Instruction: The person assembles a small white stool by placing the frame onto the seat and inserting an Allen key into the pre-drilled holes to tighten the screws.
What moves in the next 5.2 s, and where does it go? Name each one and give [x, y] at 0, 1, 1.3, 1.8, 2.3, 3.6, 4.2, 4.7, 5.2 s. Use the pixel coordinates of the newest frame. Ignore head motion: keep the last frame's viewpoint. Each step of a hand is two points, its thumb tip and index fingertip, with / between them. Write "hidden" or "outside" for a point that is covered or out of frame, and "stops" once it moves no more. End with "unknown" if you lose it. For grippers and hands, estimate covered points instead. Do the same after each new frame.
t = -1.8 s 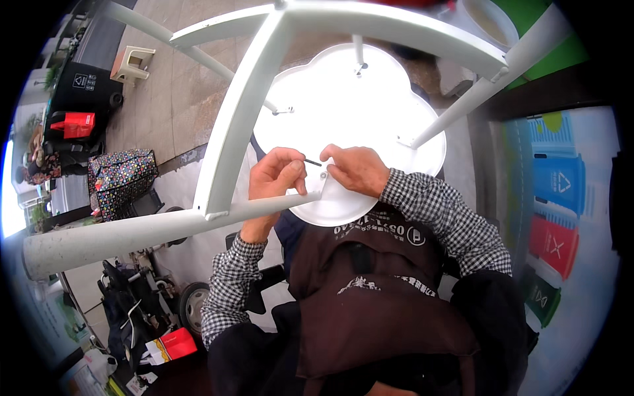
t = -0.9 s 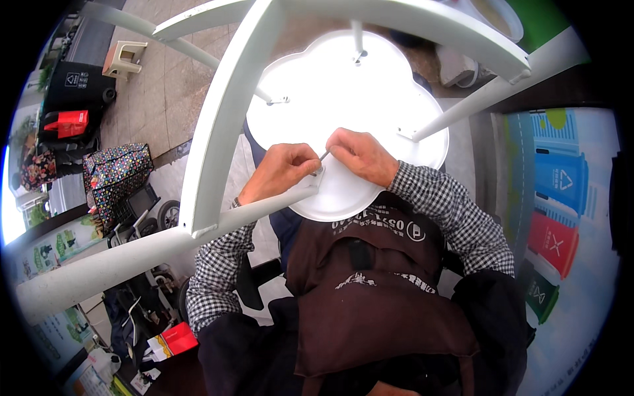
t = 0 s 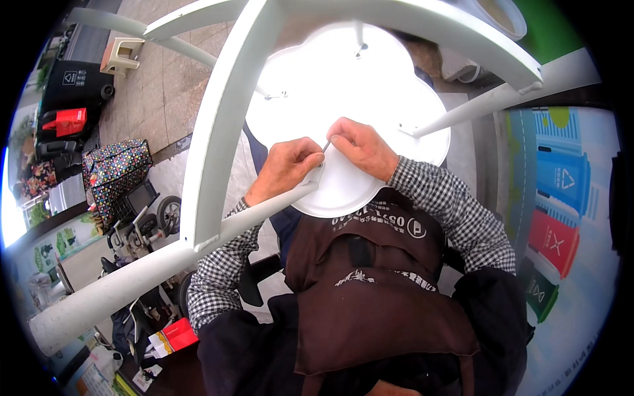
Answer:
black Allen key: [326, 148] [328, 146] [311, 146] [309, 145] [315, 145] [316, 164] [309, 167] [308, 158] [313, 164]
left hand: [322, 157]/[318, 158] [325, 160]/[322, 154] [312, 159]/[315, 138] [315, 158]/[313, 139] [319, 157]/[317, 139] [316, 169]/[307, 165] [317, 173]/[312, 174] [308, 164]/[309, 158] [308, 170]/[311, 161]
right hand: [335, 140]/[332, 139] [338, 141]/[331, 138] [338, 140]/[328, 133] [336, 142]/[328, 139] [335, 143]/[329, 142] [337, 144]/[331, 143] [337, 145]/[331, 142] [332, 151]/[327, 147] [327, 165]/[326, 158]

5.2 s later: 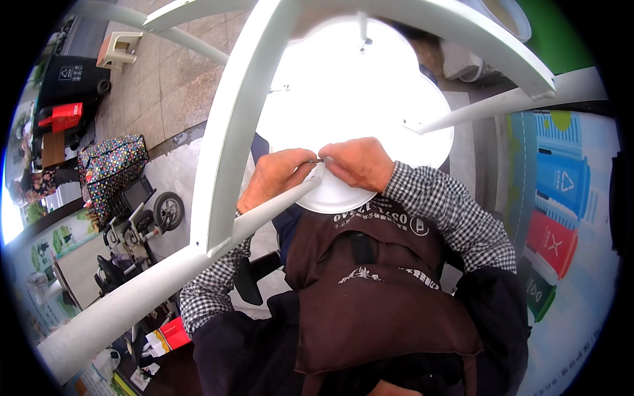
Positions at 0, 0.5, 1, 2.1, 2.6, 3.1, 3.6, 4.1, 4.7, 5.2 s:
left hand: [310, 167]/[313, 159] [325, 176]/[320, 162] [334, 173]/[329, 155] [325, 164]/[327, 155] [316, 176]/[323, 159] [329, 160]/[332, 155] [307, 179]/[313, 168] [320, 168]/[325, 160] [323, 164]/[326, 154] [313, 172]/[309, 164]

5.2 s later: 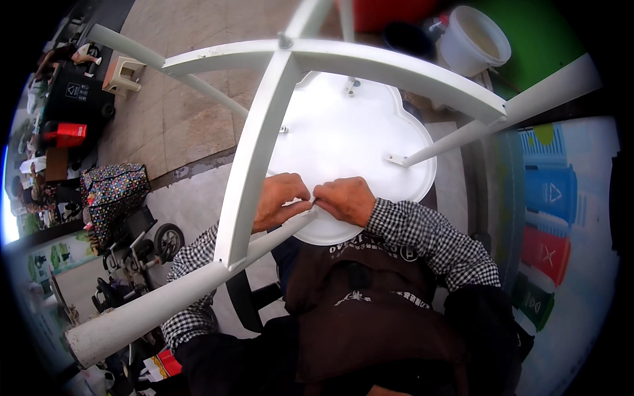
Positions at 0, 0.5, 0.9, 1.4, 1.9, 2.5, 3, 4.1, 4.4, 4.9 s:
black Allen key: [313, 202] [316, 195] [313, 201] [313, 199] [316, 194] hidden hidden [280, 145] [305, 189] [301, 177]
white metal stool frame: [284, 55] [284, 55] [284, 55] [284, 55] [284, 55] [284, 55] [284, 55] [284, 55] [289, 60] [257, 47]
left hand: [309, 207]/[304, 200] [308, 197]/[312, 188] [310, 208]/[310, 199] [312, 193]/[318, 189] [308, 199]/[310, 193] [311, 194]/[316, 190] [310, 202]/[317, 201] [262, 158]/[271, 147] [306, 235]/[314, 211] [261, 164]/[272, 192]
right hand: [318, 204]/[322, 196] [317, 202]/[321, 192] [317, 200]/[320, 192] [318, 202]/[320, 192] [318, 199]/[319, 192] [319, 200]/[317, 190] [319, 199]/[322, 192] [324, 180]/[329, 181] [334, 163]/[335, 169] [324, 172]/[331, 180]

